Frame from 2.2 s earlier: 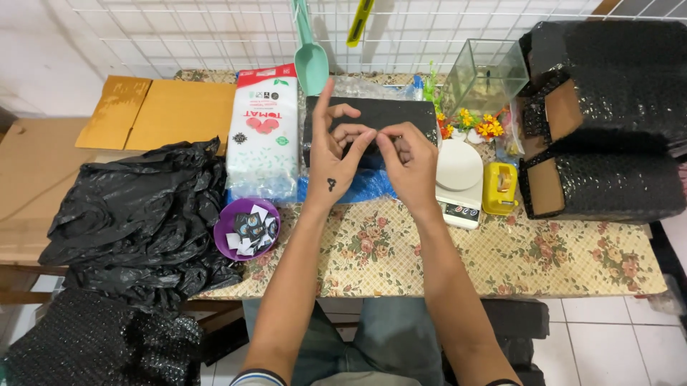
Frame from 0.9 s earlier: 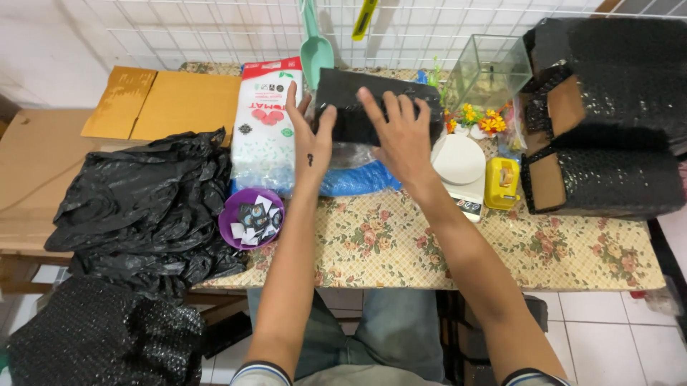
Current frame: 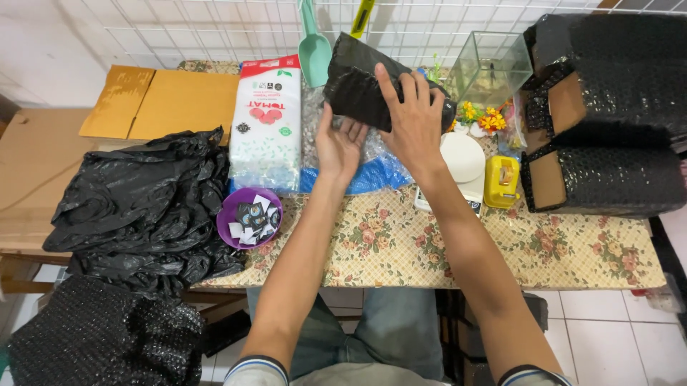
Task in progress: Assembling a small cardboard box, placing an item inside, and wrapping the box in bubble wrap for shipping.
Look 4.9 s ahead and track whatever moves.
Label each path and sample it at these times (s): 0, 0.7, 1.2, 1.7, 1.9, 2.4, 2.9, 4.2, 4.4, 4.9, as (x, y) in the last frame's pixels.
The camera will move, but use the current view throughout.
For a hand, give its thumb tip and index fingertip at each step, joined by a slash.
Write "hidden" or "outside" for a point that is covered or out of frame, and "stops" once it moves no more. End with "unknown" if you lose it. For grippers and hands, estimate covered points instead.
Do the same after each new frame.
black bubble-wrapped cardboard box: (384, 90) (410, 79) (395, 97) (388, 101) (381, 99) (367, 111) (366, 105) (370, 132) (370, 131) (374, 140)
left hand: (329, 104)/(344, 96) (373, 113)/(379, 92) (370, 119)/(360, 88) (360, 113)/(365, 113) (365, 119)/(365, 120) (355, 123)/(369, 112) (363, 109)/(376, 96) (375, 121)/(361, 116) (358, 122)/(347, 116) (357, 125)/(358, 122)
right hand: (382, 121)/(381, 68) (383, 110)/(481, 76) (378, 116)/(438, 100) (373, 111)/(435, 98) (365, 112)/(431, 92) (376, 105)/(418, 49) (351, 151)/(408, 81) (394, 125)/(411, 76) (399, 122)/(414, 77) (402, 124)/(418, 72)

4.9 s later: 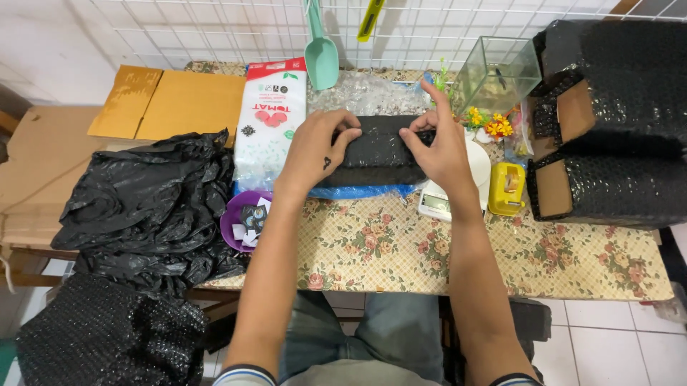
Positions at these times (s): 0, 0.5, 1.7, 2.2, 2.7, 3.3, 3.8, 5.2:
black bubble-wrapped cardboard box: (376, 148) (374, 145) (376, 146) (378, 146) (379, 146) (377, 146) (377, 146) (410, 154)
left hand: (359, 133)/(360, 130) (380, 129)/(376, 125) (371, 118)/(370, 127) (366, 127)/(373, 93) (369, 130)/(371, 101) (362, 133)/(372, 100) (356, 134)/(370, 104) (380, 129)/(357, 120)
right hand: (404, 132)/(421, 81) (402, 134)/(418, 87) (384, 123)/(382, 114) (384, 131)/(381, 137) (382, 134)/(383, 140) (387, 122)/(381, 111) (381, 155)/(370, 138) (425, 212)/(488, 137)

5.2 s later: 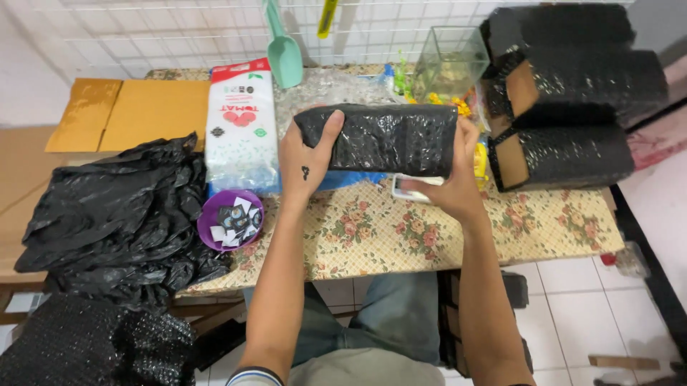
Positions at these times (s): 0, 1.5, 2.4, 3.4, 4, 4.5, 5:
black bubble-wrapped cardboard box: (378, 139) (585, 131) (569, 143) stops
left hand: (343, 111)/(322, 107) (599, 181)/(547, 124) (548, 169)/(547, 131) (297, 137)/(305, 127) (197, 154)/(211, 142) (207, 169)/(207, 163) (217, 172)/(226, 160)
right hand: (395, 189)/(444, 112) (628, 152)/(683, 148) (613, 173)/(642, 160) (323, 159)/(317, 152) (243, 178)/(229, 165) (244, 155)/(235, 158) (236, 158)/(225, 153)

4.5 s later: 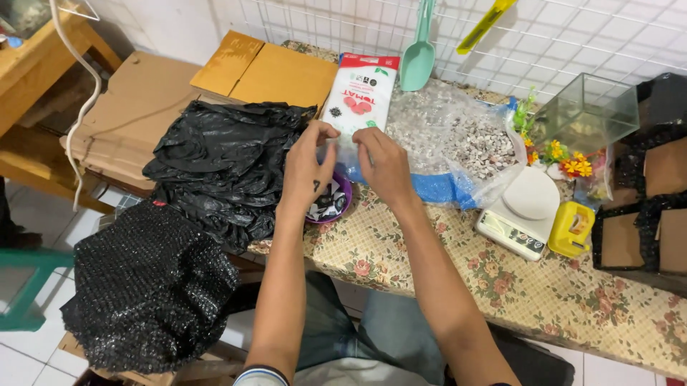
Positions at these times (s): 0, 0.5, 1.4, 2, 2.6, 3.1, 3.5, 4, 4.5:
clear plastic bag: hidden hidden (349, 143) (441, 122) (461, 147) (463, 133) (475, 139) (484, 159) (463, 117)
left hand: (333, 144)/(336, 139) (339, 150)/(351, 142) (348, 138)/(353, 134) (347, 145)/(353, 138) (465, 133)/(460, 107) (437, 100)/(424, 97) (437, 107)/(435, 108) (487, 156)/(484, 143) (468, 113)/(450, 113)
right hand: (360, 142)/(352, 142) (358, 143)/(351, 135) (353, 133)/(347, 134) (534, 78)/(541, 66) (487, 114)/(489, 102) (488, 136)/(498, 122) (517, 129)/(539, 109) (497, 134)/(503, 118) (474, 123)/(472, 120)

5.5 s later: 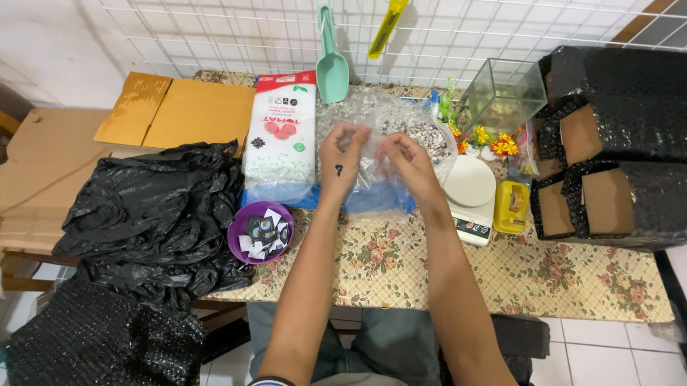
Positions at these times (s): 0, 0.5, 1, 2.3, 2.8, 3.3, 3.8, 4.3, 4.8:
clear plastic bag: (371, 153) (377, 151) (382, 133) (393, 134) (397, 130) (386, 121) (384, 118) (377, 125) (375, 116)
left hand: (370, 127)/(367, 129) (367, 121)/(359, 111) (366, 124)/(365, 142) (335, 128)/(348, 133) (353, 128)/(360, 125) (348, 120)/(336, 113) (342, 110)/(330, 101) (381, 133)/(383, 131) (376, 128)/(372, 127)
right hand: (382, 141)/(377, 148) (396, 138)/(399, 141) (392, 141)/(391, 156) (395, 137)/(395, 138) (403, 131)/(409, 129) (434, 127)/(435, 123) (420, 134)/(430, 123) (381, 147)/(384, 136) (377, 145)/(379, 133)

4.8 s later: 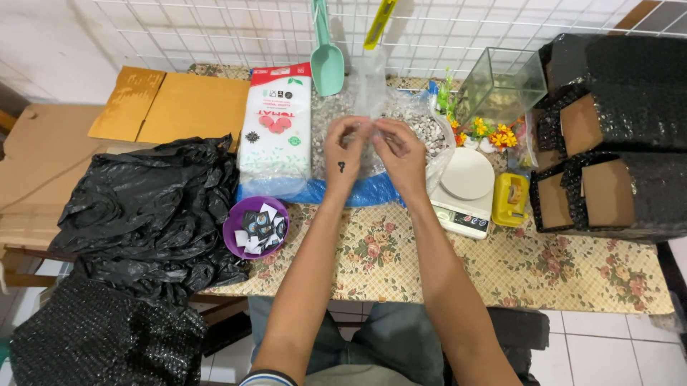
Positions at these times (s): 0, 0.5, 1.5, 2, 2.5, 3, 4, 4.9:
clear plastic bag: (370, 107) (382, 116) (376, 131) (373, 133) (367, 128) (382, 138) (373, 140) (345, 118)
left hand: (371, 120)/(368, 119) (383, 139)/(376, 131) (369, 143)/(367, 124) (382, 141)/(373, 130) (342, 134)/(360, 139) (371, 140)/(379, 126) (356, 136)/(375, 134) (336, 120)/(328, 102)
right hand: (373, 137)/(374, 125) (418, 121)/(412, 126) (389, 130)/(392, 121) (389, 129)/(384, 126) (368, 139)/(382, 124) (398, 130)/(409, 117) (388, 141)/(375, 134) (386, 129)/(388, 116)

